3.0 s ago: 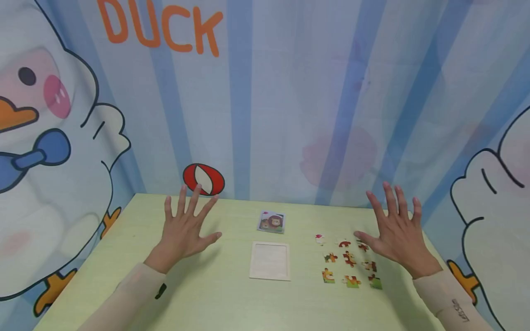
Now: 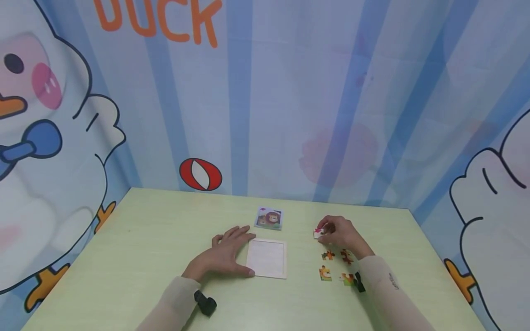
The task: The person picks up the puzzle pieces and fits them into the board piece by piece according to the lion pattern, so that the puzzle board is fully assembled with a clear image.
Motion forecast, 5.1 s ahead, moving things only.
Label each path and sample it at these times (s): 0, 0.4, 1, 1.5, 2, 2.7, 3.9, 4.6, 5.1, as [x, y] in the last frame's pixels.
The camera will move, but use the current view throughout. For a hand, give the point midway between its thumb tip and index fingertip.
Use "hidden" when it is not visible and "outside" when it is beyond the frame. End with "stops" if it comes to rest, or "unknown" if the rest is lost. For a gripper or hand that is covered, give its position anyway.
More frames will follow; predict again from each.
white puzzle piece with pink spot: [318, 234] [313, 233] [291, 234] [271, 245] [261, 246] [257, 246] stops
right hand: [313, 229] [310, 223] [290, 225] [272, 233] [263, 236] [259, 237] [268, 227] [320, 219] [333, 229]

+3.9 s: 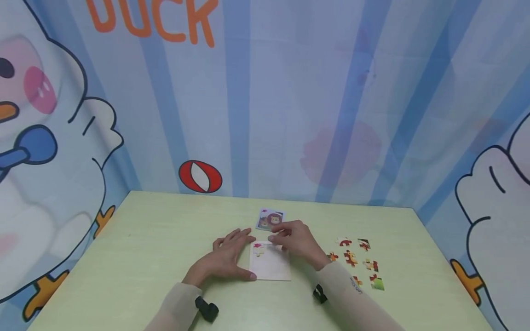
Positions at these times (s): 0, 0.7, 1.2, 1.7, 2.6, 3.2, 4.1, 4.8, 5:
white puzzle piece with brown mane arc: [345, 242] [345, 242] [345, 242] [344, 242] [336, 240] [319, 239] [289, 240] [277, 247] [274, 248]
right hand: [270, 229] [323, 220] [336, 230] [337, 236] [332, 230] [317, 230] [288, 231] [277, 235] [274, 236]

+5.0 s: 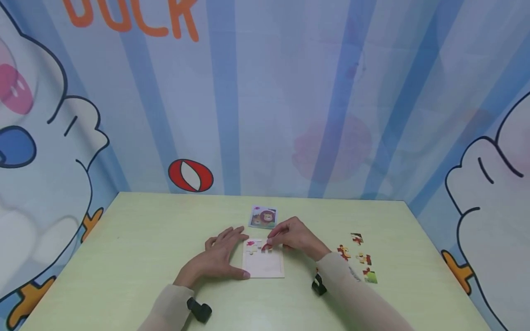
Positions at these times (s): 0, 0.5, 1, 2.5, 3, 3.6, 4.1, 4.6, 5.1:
right hand: [267, 234] [263, 235] [263, 235] [273, 224] [301, 216] [333, 218] [345, 225] stops

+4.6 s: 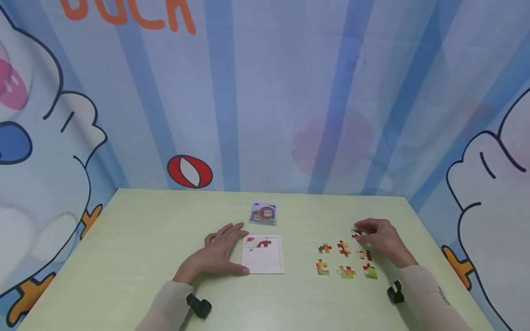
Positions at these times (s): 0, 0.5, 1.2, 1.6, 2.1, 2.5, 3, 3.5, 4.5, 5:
puzzle piece with dark brown corner: [357, 234] [355, 233] [347, 227] [334, 222] [309, 224] [294, 227] [282, 235] [276, 239] stops
right hand: [348, 227] [346, 225] [340, 217] [327, 214] [305, 215] [291, 219] [281, 225] [275, 229] stops

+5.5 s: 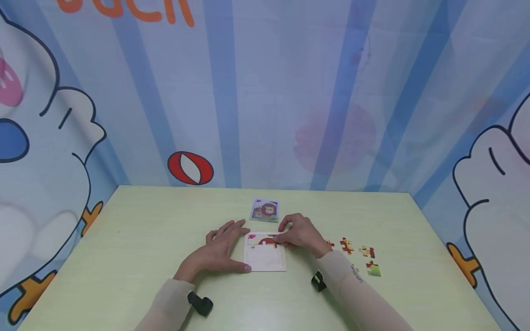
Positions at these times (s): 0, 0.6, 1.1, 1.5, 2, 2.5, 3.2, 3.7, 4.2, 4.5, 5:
green and orange puzzle piece: [330, 244] [330, 244] [330, 244] [330, 244] [328, 244] [325, 243] [300, 240] [281, 246] [268, 247] [262, 248] [260, 248]
right hand: [275, 230] [285, 223] [313, 222] [320, 232] [322, 239] [320, 235] [298, 231] [279, 235] [267, 236] [261, 236] [261, 236]

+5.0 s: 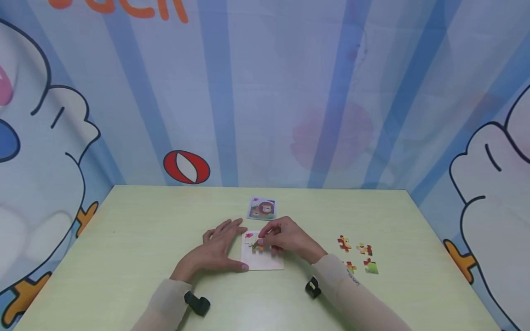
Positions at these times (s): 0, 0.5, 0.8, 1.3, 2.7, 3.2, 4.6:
right hand: [258, 235] [257, 235] [257, 235] [254, 236] [254, 238] [254, 241] [286, 218]

